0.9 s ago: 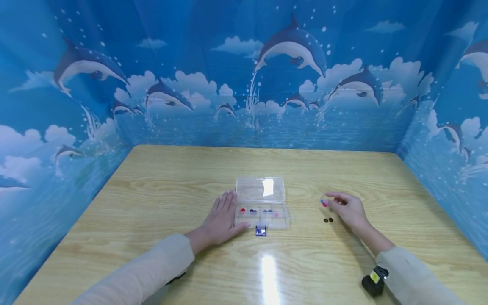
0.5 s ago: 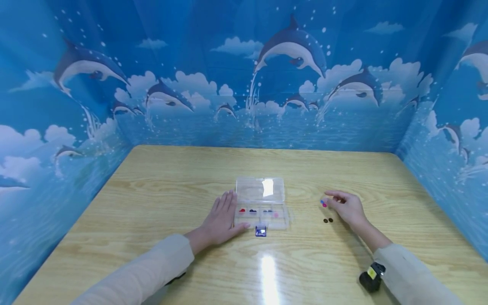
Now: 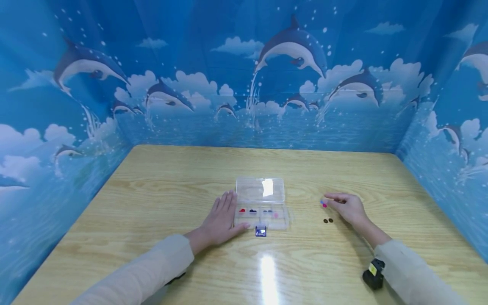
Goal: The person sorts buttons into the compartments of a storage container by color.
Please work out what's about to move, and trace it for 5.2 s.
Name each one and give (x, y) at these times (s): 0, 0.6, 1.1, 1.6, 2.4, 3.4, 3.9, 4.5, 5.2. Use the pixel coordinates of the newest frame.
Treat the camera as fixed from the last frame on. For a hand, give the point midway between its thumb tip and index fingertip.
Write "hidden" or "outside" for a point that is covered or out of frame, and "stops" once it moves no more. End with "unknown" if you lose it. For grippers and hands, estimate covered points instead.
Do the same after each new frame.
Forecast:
pink button: (325, 206) (325, 206) (325, 205) (325, 205) (326, 205) (327, 199) (322, 197) (314, 197) (307, 197)
right hand: (325, 198) (324, 203) (324, 205) (325, 205) (326, 206) (330, 200) (326, 199) (317, 198) (310, 197)

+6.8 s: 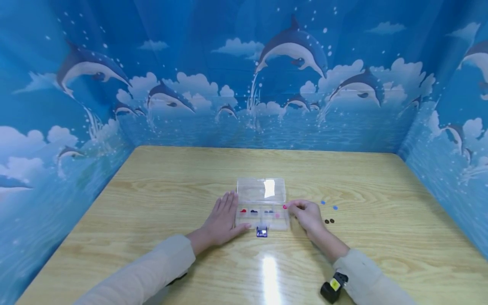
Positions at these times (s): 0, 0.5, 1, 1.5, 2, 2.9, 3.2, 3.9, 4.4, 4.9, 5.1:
right hand: (288, 207) (284, 208) (286, 205) (290, 203) (293, 204) (308, 207) (311, 208) (320, 211) (324, 214) (326, 220) (326, 221)

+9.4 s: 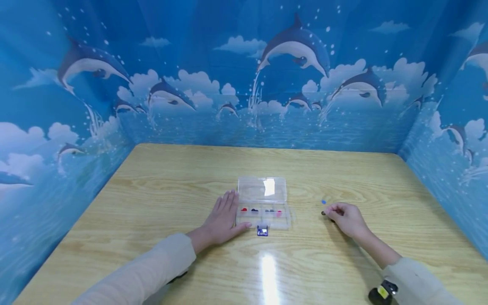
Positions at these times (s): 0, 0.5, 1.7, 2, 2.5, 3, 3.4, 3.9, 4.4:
dark brown button: (323, 213) (319, 212) (304, 211) (301, 211) (292, 212) (288, 213) (282, 216) (277, 217) (276, 219)
right hand: (326, 214) (322, 212) (307, 211) (304, 211) (295, 212) (290, 212) (285, 214) (278, 217) (276, 219)

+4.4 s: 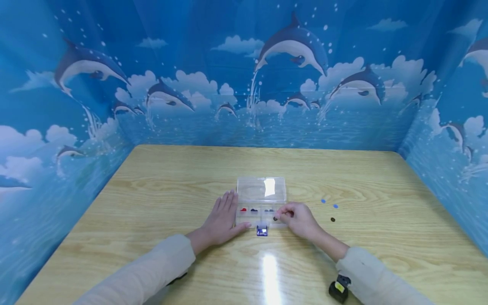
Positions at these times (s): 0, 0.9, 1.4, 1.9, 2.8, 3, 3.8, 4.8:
right hand: (276, 218) (284, 211) (297, 209) (306, 210) (317, 212) (320, 214) (329, 218) (332, 218)

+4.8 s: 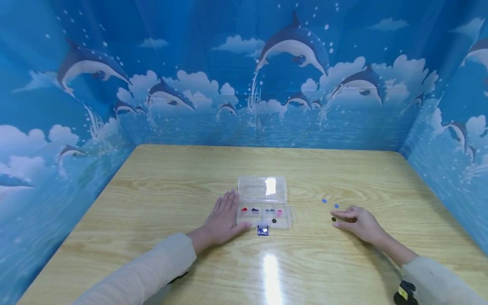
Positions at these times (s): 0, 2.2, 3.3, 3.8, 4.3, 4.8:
dark brown button: (334, 219) (335, 219) (324, 212) (317, 210) (310, 209) (302, 209)
right hand: (332, 218) (335, 218) (326, 211) (319, 209) (311, 208) (304, 208)

